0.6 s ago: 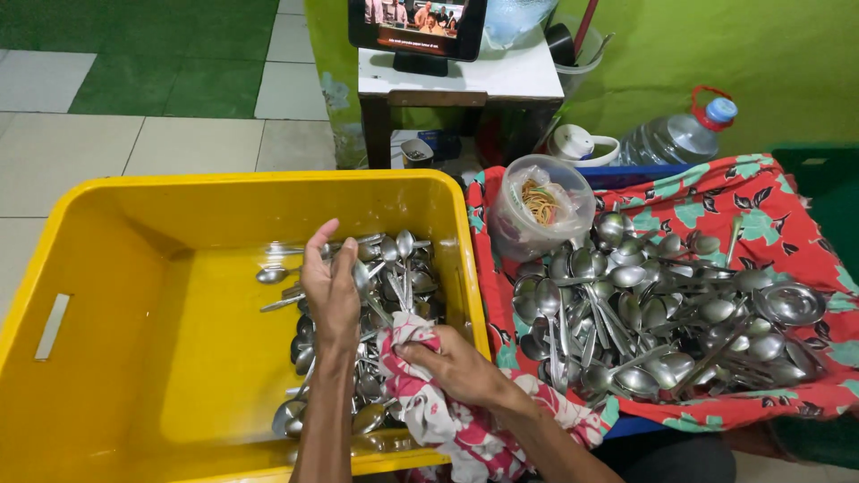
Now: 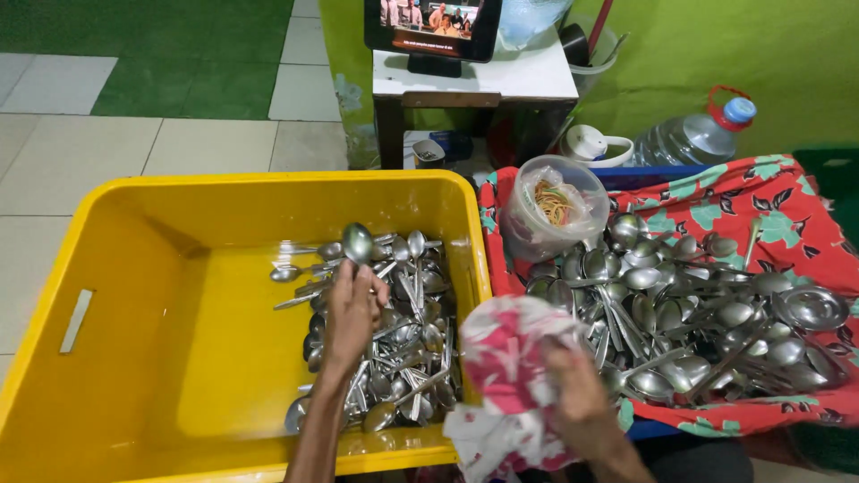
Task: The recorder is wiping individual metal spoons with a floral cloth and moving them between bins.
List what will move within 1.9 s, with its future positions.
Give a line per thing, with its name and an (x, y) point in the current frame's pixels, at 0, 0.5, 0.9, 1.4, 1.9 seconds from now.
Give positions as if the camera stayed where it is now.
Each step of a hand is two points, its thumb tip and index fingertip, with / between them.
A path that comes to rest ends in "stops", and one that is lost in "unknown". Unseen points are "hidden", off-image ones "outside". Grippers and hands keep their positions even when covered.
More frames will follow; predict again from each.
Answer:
metal spoon: (356, 266) (389, 283) (417, 298) (413, 332) (417, 329)
left hand: (363, 269)/(364, 247) (407, 311)/(429, 316) (414, 307)/(401, 276) (391, 258)/(400, 242) (399, 267)/(401, 251)
right hand: (553, 380)/(543, 345) (408, 276)/(401, 248) (420, 258)/(433, 291) (411, 275)/(414, 278) (422, 271)/(419, 260)

